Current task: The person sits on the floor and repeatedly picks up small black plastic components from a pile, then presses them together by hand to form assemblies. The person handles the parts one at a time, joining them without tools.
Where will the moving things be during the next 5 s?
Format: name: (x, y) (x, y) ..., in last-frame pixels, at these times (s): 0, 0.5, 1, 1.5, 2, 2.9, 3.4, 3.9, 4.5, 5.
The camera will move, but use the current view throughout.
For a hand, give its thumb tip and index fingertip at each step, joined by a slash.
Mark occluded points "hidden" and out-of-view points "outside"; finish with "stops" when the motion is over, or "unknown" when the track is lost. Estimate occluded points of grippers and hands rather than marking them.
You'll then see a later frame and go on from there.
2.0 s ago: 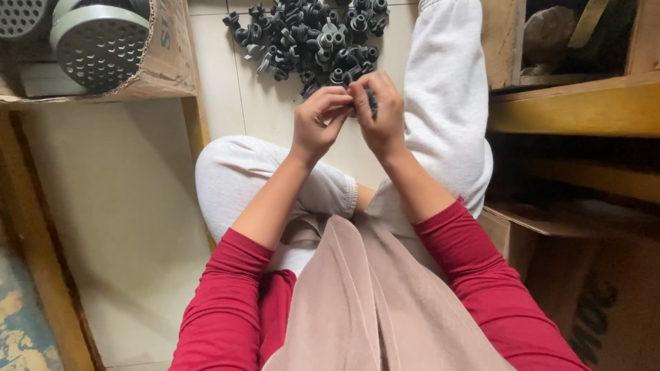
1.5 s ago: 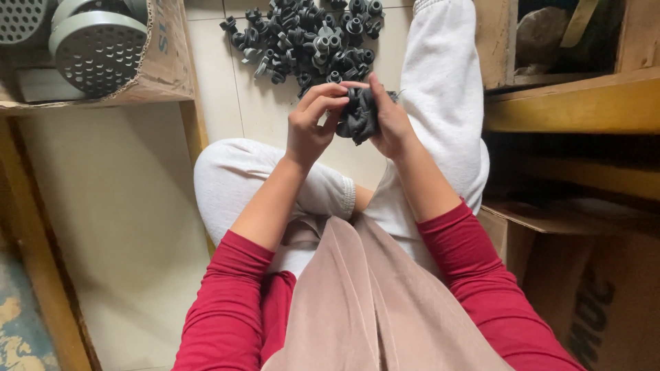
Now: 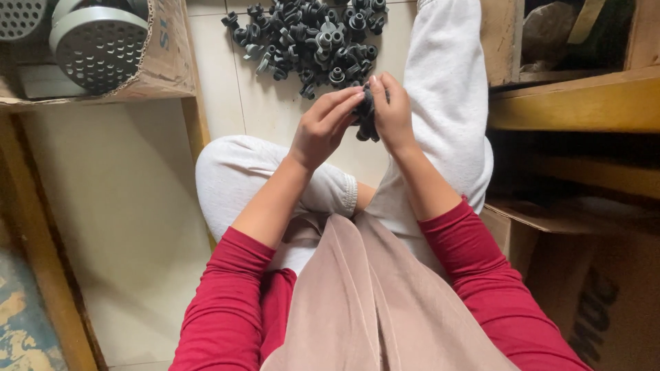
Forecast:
dark gray cloth rag: (367, 115) (357, 107) (379, 106) (375, 95) (371, 102) (368, 121) (352, 104) (372, 108) (382, 92) (373, 96)
small black plastic fitting: (358, 101) (343, 111) outside hidden hidden hidden hidden hidden hidden hidden
small black plastic fitting: hidden hidden hidden hidden (294, 46) (358, 104) (342, 109) (343, 94) (356, 101) (352, 105)
left hand: (358, 110)/(365, 93) (339, 111)/(347, 109) outside (293, 22)/(271, 1) (313, 57)/(301, 31) (360, 112)/(365, 99) (340, 108)/(341, 105) (335, 102)/(338, 83) (349, 112)/(349, 90) (351, 115)/(351, 89)
right hand: (374, 77)/(369, 93) (346, 89)/(355, 100) (403, 72)/(384, 85) (365, 95)/(369, 78) (361, 97)/(367, 93) (368, 79)/(357, 98) (340, 94)/(351, 94) (382, 74)/(379, 87) (383, 67)/(383, 74) (387, 67)/(374, 75)

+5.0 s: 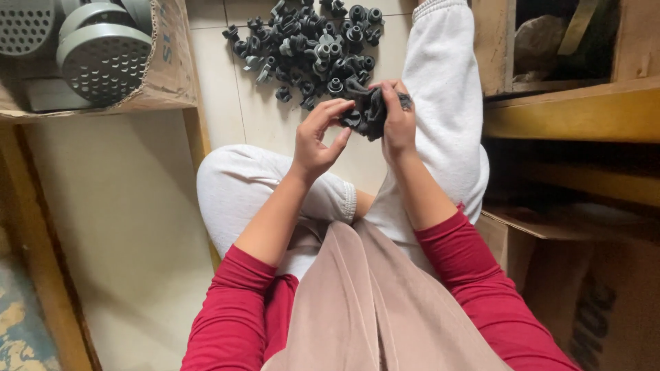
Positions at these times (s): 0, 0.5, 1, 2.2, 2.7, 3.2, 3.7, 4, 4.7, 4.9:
dark gray cloth rag: (371, 108) (354, 116) (358, 114) (368, 111) (376, 112) (361, 115) (362, 115) (363, 115) (371, 116) (368, 118)
small black plastic fitting: (351, 117) (341, 112) (344, 112) (333, 106) (340, 108) stops
left hand: (350, 127)/(350, 102) (342, 120)/(335, 105) (342, 118)/(337, 106) (322, 105)/(329, 97) (331, 108)/(333, 99) (334, 112)/(330, 106) (337, 114)/(334, 108) (334, 112)/(332, 105) stops
right hand: (384, 80)/(372, 88) (358, 98)/(360, 93) (364, 98)/(365, 90) (363, 100)/(372, 88) (365, 98)/(378, 90) (355, 106)/(366, 102) (354, 106)/(366, 104) (353, 108)/(366, 101) (350, 109)/(357, 109) (347, 116)/(356, 115)

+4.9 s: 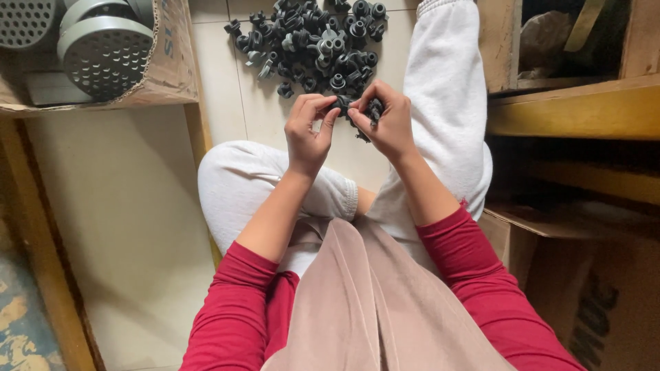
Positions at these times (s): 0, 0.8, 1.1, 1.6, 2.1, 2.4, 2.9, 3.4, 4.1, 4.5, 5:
dark gray cloth rag: (371, 114) (375, 114) (366, 113) (373, 119) (367, 117) (359, 131) (353, 132) (353, 123) (361, 111) (358, 117) (372, 123)
small black plastic fitting: (342, 105) (344, 108) (344, 110) (350, 109) (340, 104) (326, 95) (331, 92) (327, 95) (340, 101) (346, 102) (356, 115)
left hand: (336, 106)/(334, 97) (337, 106)/(342, 95) (336, 109)/(341, 98) (340, 111)/(345, 97) (330, 103)/(336, 93) (317, 98)/(326, 90) (322, 97)/(324, 88) (318, 99)/(323, 96) (337, 109)/(337, 98) (343, 110)/(339, 103) (362, 126)/(358, 102)
right hand: (350, 112)/(359, 111) (349, 99)/(354, 106) (346, 109)/(349, 109) (363, 95)/(372, 87) (351, 101)/(366, 102) (343, 118)/(358, 114) (338, 123)/(347, 116) (339, 117)/(345, 112) (364, 89)/(371, 85) (351, 101)/(365, 92) (368, 99)/(371, 96)

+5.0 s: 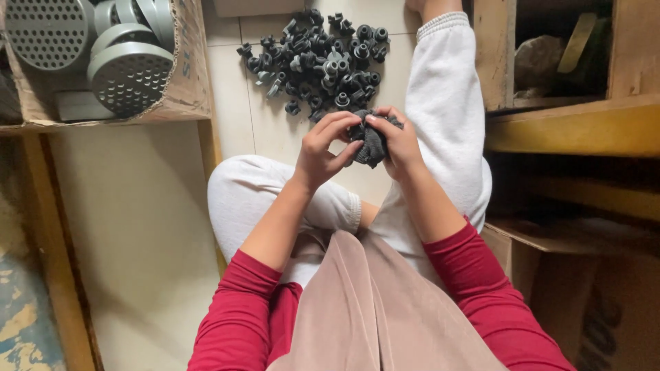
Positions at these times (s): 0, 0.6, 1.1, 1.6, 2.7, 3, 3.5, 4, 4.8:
dark gray cloth rag: (373, 138) (370, 122) (371, 127) (365, 134) (353, 145) (368, 129) (368, 133) (369, 132) (365, 138)
small black plastic fitting: (357, 131) outside hidden hidden hidden hidden hidden hidden hidden
small black plastic fitting: (292, 106) (292, 106) (293, 104) (297, 106) (336, 141) (350, 134) (345, 126) (343, 129) (337, 121)
left hand: (363, 141)/(359, 118) outside (293, 112)/(291, 98) (299, 115)/(292, 103) (334, 136)/(339, 135) (354, 144)/(350, 122) (340, 132)/(340, 114) (344, 136)/(341, 117) (342, 131)/(333, 108)
right hand: (370, 116)/(373, 113) (371, 122)/(371, 103) (380, 120)/(367, 105) (375, 120)/(366, 117) (339, 143)/(337, 129) (361, 120)/(363, 105) (351, 129)/(352, 113) (358, 123)/(357, 114) (352, 128)/(353, 121)

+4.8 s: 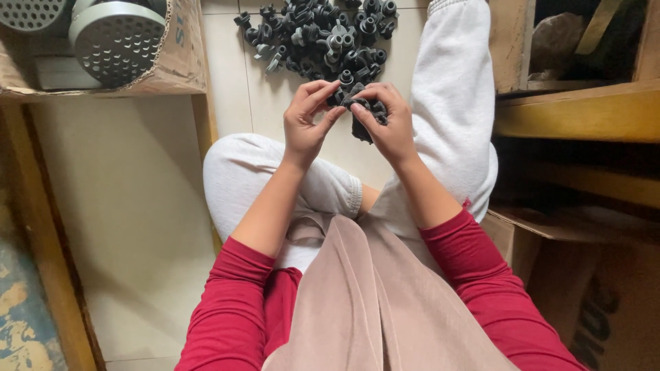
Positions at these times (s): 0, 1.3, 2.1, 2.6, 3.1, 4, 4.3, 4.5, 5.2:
dark gray cloth rag: (367, 115) (374, 102) (367, 109) (371, 105) (375, 105) (374, 109) (354, 116) (355, 114) (346, 131)
small black plastic fitting: (338, 96) (344, 103) (332, 90) (343, 96) (351, 107) (337, 96) (328, 93) (338, 96) (314, 86)
left hand: (343, 107)/(334, 82) (339, 108)/(341, 89) (324, 91)/(330, 73) (336, 99)/(341, 79) (345, 106)/(351, 87) (325, 93)/(334, 72) (316, 89)/(325, 78) (331, 99)/(329, 93) (305, 86)/(304, 94)
right hand: (354, 104)/(354, 97) (360, 98)/(361, 90) (356, 114)/(357, 108) (360, 105)/(358, 99) (366, 94)/(369, 90) (371, 89)/(373, 82) (357, 95)/(356, 93) (354, 96)/(353, 89) (333, 128)/(335, 124)

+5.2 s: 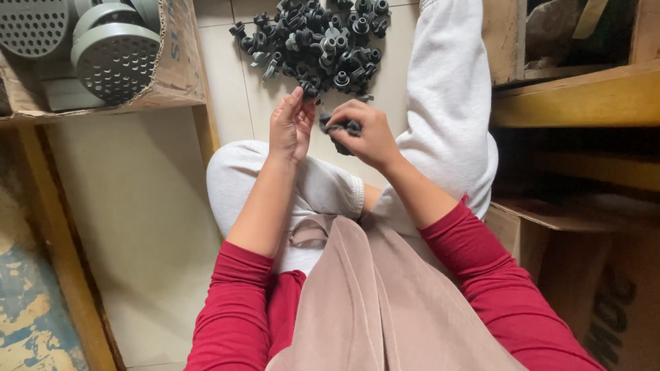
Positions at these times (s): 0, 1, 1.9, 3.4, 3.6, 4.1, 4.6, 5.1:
dark gray cloth rag: (341, 132) (366, 112) (378, 103) (362, 107) (354, 105) (352, 111) (362, 115) (362, 110)
small gray-black plastic fitting: hidden hidden (296, 40) (340, 102) (342, 105) (335, 104) (340, 104) (343, 111)
left hand: (300, 89)/(299, 98) (304, 81)/(299, 72) (308, 50)/(299, 37) (340, 111)/(336, 85) (342, 110)/(339, 86) (334, 110)/(336, 101) (340, 110)/(338, 92) (345, 119)/(345, 98)
right hand: (328, 129)/(329, 126) (376, 83)/(368, 89) (375, 106)/(375, 88) (355, 105)/(357, 78) (367, 87)/(353, 73) (341, 107)/(338, 91) (351, 111)/(348, 104) (351, 103)/(354, 98)

